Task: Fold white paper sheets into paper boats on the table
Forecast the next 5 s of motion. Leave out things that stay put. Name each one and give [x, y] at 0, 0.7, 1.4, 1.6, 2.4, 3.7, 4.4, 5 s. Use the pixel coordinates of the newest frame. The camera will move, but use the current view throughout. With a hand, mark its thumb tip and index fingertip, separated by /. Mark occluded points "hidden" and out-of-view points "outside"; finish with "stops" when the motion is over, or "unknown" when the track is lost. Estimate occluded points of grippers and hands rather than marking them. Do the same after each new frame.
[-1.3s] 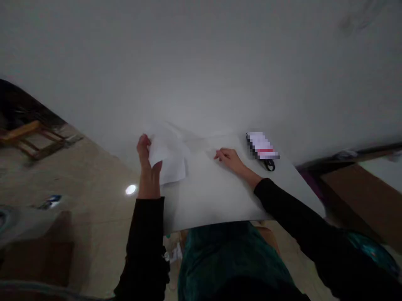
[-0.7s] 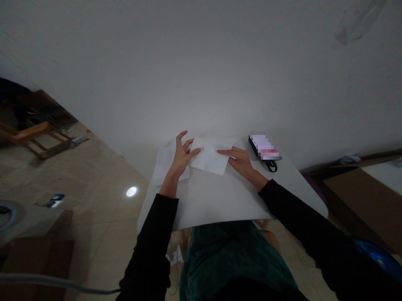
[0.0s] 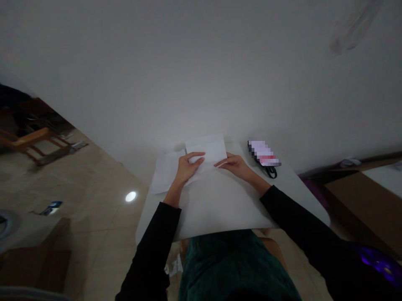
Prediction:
white paper sheet: [206, 152] [211, 155] [216, 146] [216, 145] [218, 166] [222, 173] stops
left hand: [204, 158]/[204, 154] [196, 153]/[203, 157] [211, 162]/[211, 163] [209, 159]/[210, 158] [214, 160]/[211, 162] [218, 161]/[215, 159] stops
right hand: [218, 167]/[215, 165] [224, 157]/[222, 160] [229, 148]/[227, 148] [229, 148]/[227, 149] [224, 153]/[224, 155] [222, 156]/[226, 157] [223, 155]/[233, 157] [221, 160]/[233, 161]

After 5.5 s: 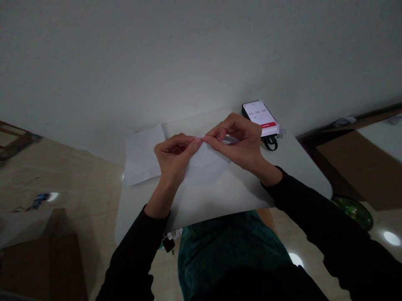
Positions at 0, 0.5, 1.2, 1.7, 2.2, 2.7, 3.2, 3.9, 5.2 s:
white paper sheet: [209, 162] [214, 136] [213, 137] [212, 154] [210, 149] [220, 119] [223, 114] [224, 114] [212, 146]
left hand: [203, 140]/[196, 140] [204, 139]/[188, 120] [199, 137]/[191, 128] [212, 145]/[204, 158] [205, 139]/[201, 154] [202, 136]/[189, 123] [194, 134]/[183, 128] [194, 135]/[188, 136] [198, 139]/[195, 129]
right hand: [204, 140]/[220, 143] [230, 101]/[245, 113] [233, 100]/[249, 114] [208, 124]/[228, 132] [203, 136]/[207, 131] [224, 107]/[226, 103] [227, 103]/[227, 100] [227, 106]/[228, 103] [215, 115]/[216, 118]

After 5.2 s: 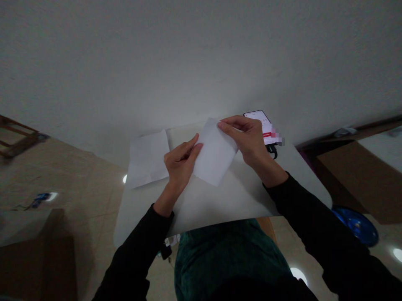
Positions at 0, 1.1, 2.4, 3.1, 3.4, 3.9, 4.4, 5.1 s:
white paper sheet: [214, 152] [219, 157] [209, 162] [204, 154] [205, 154] [199, 152] [194, 148] [201, 153]
left hand: [201, 145]/[198, 136] [207, 148]/[204, 132] [204, 148]/[201, 158] [201, 144]/[195, 149] [206, 147]/[198, 154] [199, 144]/[194, 151] [193, 140]/[187, 150] [202, 146]/[197, 149]
right hand: [218, 123]/[219, 126] [217, 129]/[217, 134] [220, 141]/[219, 147] [210, 152]/[213, 161] [212, 148]/[216, 158] [207, 154]/[208, 164] [208, 153]/[210, 161] [209, 154]/[214, 163]

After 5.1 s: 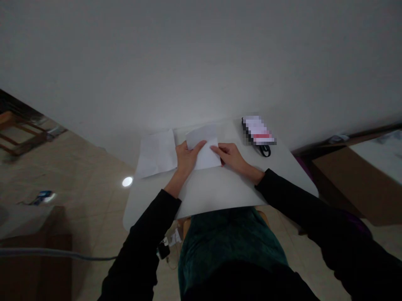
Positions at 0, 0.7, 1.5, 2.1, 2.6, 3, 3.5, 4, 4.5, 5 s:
white paper sheet: [204, 148] [211, 152] [206, 149] [204, 141] [207, 138] [210, 147] [215, 150] [223, 152] stops
left hand: [205, 141]/[201, 145] [214, 147]/[208, 149] [210, 145]/[205, 145] [205, 147]/[201, 138] [205, 140]/[201, 136] [204, 137]/[208, 141] [212, 142]/[208, 141] [215, 143]/[209, 138] [215, 142]/[210, 141] [215, 142]/[209, 142]
right hand: [211, 147]/[215, 157] [217, 141]/[220, 151] [221, 137]/[214, 128] [216, 144]/[213, 150] [220, 140]/[217, 145] [218, 141]/[221, 149] [218, 140]/[219, 144] [220, 138]/[222, 142] [221, 138]/[222, 142] [220, 139]/[223, 139]

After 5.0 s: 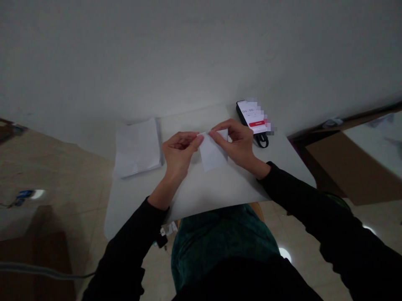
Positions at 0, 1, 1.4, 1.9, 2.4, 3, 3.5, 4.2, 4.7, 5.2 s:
white paper sheet: [214, 150] [207, 147] [210, 156] [205, 150] [195, 142] [190, 139] [194, 132] [207, 143] [209, 143] [199, 136]
left hand: [203, 135]/[197, 136] [196, 133]/[193, 132] [206, 142]/[205, 136] [198, 135]/[197, 133] [187, 128]/[187, 128] [178, 124]/[176, 124] [193, 129]/[188, 128] [207, 138]/[204, 148] [207, 139]/[206, 149] [178, 127]/[189, 136]
right hand: [210, 133]/[213, 132] [210, 127]/[210, 129] [206, 135]/[206, 139] [203, 137]/[205, 144] [202, 138]/[202, 147] [202, 139]/[202, 148] [207, 134]/[203, 137] [209, 129]/[215, 148] [217, 119]/[222, 142] [207, 132]/[209, 139]

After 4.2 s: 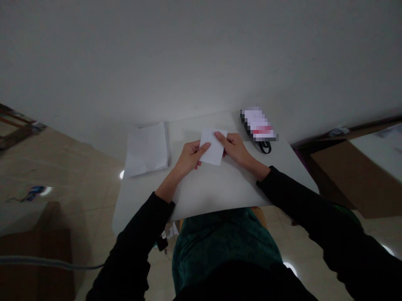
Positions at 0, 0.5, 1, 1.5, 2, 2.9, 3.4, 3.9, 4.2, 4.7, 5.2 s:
white paper sheet: [212, 147] [214, 147] [205, 140] [204, 140] [203, 141] [202, 176] [200, 177] [197, 177] stops
left hand: [212, 142]/[209, 151] [213, 143]/[211, 152] [187, 131]/[195, 140] [191, 132]/[193, 131] [202, 142]/[200, 136] [198, 195]/[205, 185] [206, 203]/[205, 191] [202, 196]/[201, 196] [200, 190]/[199, 195] [197, 189]/[199, 186] [196, 192]/[201, 189]
right hand: [215, 134]/[220, 152] [223, 125]/[227, 146] [213, 136]/[214, 143] [211, 138]/[212, 145] [201, 159]/[210, 129] [221, 187]/[213, 188] [220, 192]/[215, 189] [215, 186]/[217, 187] [212, 180]/[217, 183] [207, 177]/[216, 183] [207, 175]/[216, 180]

